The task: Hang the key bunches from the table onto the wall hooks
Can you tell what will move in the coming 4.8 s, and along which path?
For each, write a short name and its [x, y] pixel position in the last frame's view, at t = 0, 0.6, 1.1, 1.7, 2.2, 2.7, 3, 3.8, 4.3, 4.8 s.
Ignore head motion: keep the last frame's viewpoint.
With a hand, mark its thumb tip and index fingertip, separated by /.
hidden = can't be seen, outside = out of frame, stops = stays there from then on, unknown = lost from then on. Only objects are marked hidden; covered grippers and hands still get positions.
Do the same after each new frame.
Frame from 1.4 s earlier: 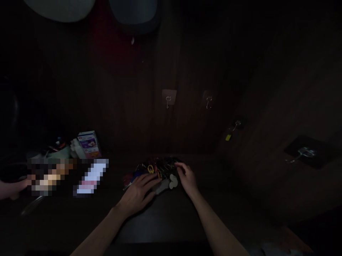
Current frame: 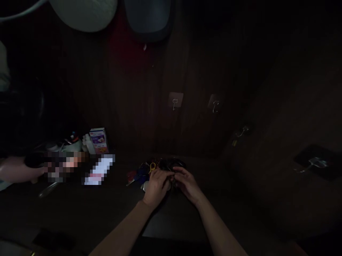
small key bunch on a ring: hidden [169, 177] [170, 174] [188, 167] [204, 162] [231, 147] [233, 139] [236, 140] [232, 140] [232, 140]
left hand: [166, 179]/[175, 174] [165, 174]/[167, 173] [164, 172]/[167, 172] [163, 171]/[166, 172] [165, 172]/[166, 174] [167, 174]/[168, 177] stops
right hand: [174, 176]/[173, 169] [171, 179]/[169, 176] [172, 175]/[171, 177] [191, 166]/[191, 166] [208, 161]/[207, 161] [230, 145]/[233, 145] [232, 137]/[233, 136] [232, 146]/[232, 144] [202, 160]/[205, 158] [179, 172]/[175, 169]

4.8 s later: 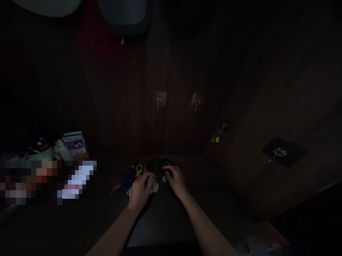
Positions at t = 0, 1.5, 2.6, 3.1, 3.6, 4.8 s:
small dark key bunch: hidden [156, 173] [161, 178] [161, 177] [160, 177] [157, 175]
left hand: [152, 176]/[155, 178] [152, 175]/[155, 170] [158, 183]/[158, 180] [155, 178]/[158, 188] [154, 177]/[156, 187] [152, 175]/[153, 176]
right hand: [166, 172]/[162, 169] [161, 176]/[160, 168] [162, 172]/[166, 175] [165, 171]/[165, 174] [166, 171]/[165, 174] [160, 176]/[159, 176]

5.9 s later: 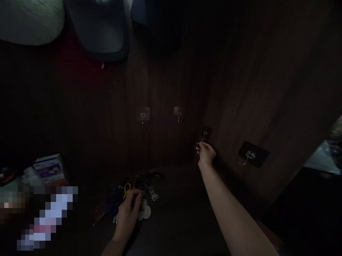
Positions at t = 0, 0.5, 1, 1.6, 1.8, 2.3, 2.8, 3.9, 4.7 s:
keychain with Mickey-shaped tag and grey fob: [145, 212] [145, 212] [145, 212] [145, 212] [145, 212] [124, 227] [119, 227] [110, 225] [110, 225]
blue key bunch with yellow clasp: [120, 196] [120, 196] [120, 196] [120, 196] [120, 196] [118, 196] [110, 201] [107, 200] [107, 200]
key bunch with red and yellow strap: hidden hidden hidden hidden hidden [135, 188] [133, 181] [121, 194] [121, 194]
left hand: [141, 194]/[142, 195] [141, 194]/[141, 196] [139, 194]/[141, 195] [138, 197]/[141, 193] [142, 202]/[145, 197] [132, 222]/[136, 192] [145, 195]/[148, 182] [147, 183]/[151, 186] [149, 194]/[149, 190]
right hand: [199, 141]/[201, 143] [198, 142]/[198, 143] [196, 150]/[197, 149] [157, 192]/[154, 191] [155, 196]/[151, 195] [157, 196]/[152, 194] [162, 191]/[156, 188] [162, 190]/[157, 188] [155, 193]/[153, 190]

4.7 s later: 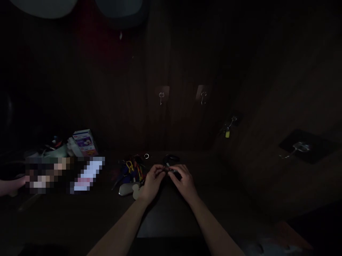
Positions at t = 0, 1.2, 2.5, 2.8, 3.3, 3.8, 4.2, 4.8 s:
thin metal keys on a ring: [166, 169] [206, 151] [226, 130] [222, 133] stops
left hand: [165, 172]/[164, 169] [169, 174]/[167, 169] [169, 175]/[169, 175] [169, 175]/[170, 175] [168, 176]/[169, 176] [168, 174]/[171, 178] [168, 174]/[171, 181] [146, 157]/[151, 152]
right hand: [171, 173]/[168, 169] [203, 148]/[208, 148] [218, 132]/[226, 126] [214, 142]/[225, 132] [201, 160]/[201, 149] [176, 168]/[171, 157] [172, 173]/[166, 166] [178, 167]/[173, 167]

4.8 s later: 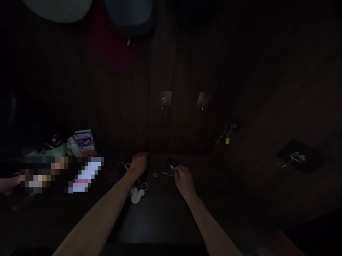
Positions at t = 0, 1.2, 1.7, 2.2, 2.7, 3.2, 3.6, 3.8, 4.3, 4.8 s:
bright silver key bunch: [168, 174] [168, 174] [168, 174] [168, 174] [179, 174] [196, 168] [199, 164] [198, 165] [226, 145] [226, 133]
left hand: [145, 159]/[151, 155] [159, 168]/[163, 167] [158, 179]/[161, 171] [157, 181]/[163, 174] [154, 179]/[163, 170] [157, 180]/[164, 174] [158, 182]/[167, 180] [164, 192]/[172, 198] [161, 190]/[170, 194] [161, 190]/[170, 192]
right hand: [177, 172]/[172, 171] [181, 173]/[174, 168] [191, 167]/[188, 164] [192, 171]/[187, 168] [185, 175]/[183, 175] [197, 167]/[199, 171] [200, 165]/[201, 165] [203, 165]/[204, 165] [224, 145]/[227, 145] [224, 132]/[223, 129]

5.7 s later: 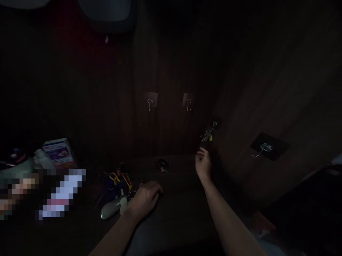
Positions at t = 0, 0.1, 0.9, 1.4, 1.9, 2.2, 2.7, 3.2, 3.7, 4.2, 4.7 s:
small key with ring: [153, 181] [153, 181] [153, 181] [155, 182] [155, 183] [157, 181] [157, 178] [160, 179] [157, 179] [154, 180] [165, 170]
left hand: [154, 194]/[162, 195] [153, 194]/[162, 196] [135, 175]/[138, 171] [152, 181]/[154, 176] [152, 180]/[152, 181] [155, 182]/[157, 181] [154, 181]/[158, 180] [156, 183]/[159, 182] [154, 181]/[157, 181] [152, 180]/[154, 179] [154, 184]/[159, 183]
right hand: [198, 155]/[199, 148] [193, 158]/[193, 151] [158, 188]/[148, 182] [163, 180]/[159, 179] [163, 178]/[159, 176] [159, 181]/[154, 178] [161, 179]/[156, 177] [163, 176]/[162, 179] [159, 180]/[158, 182] [156, 185]/[156, 179] [167, 171]/[170, 168]

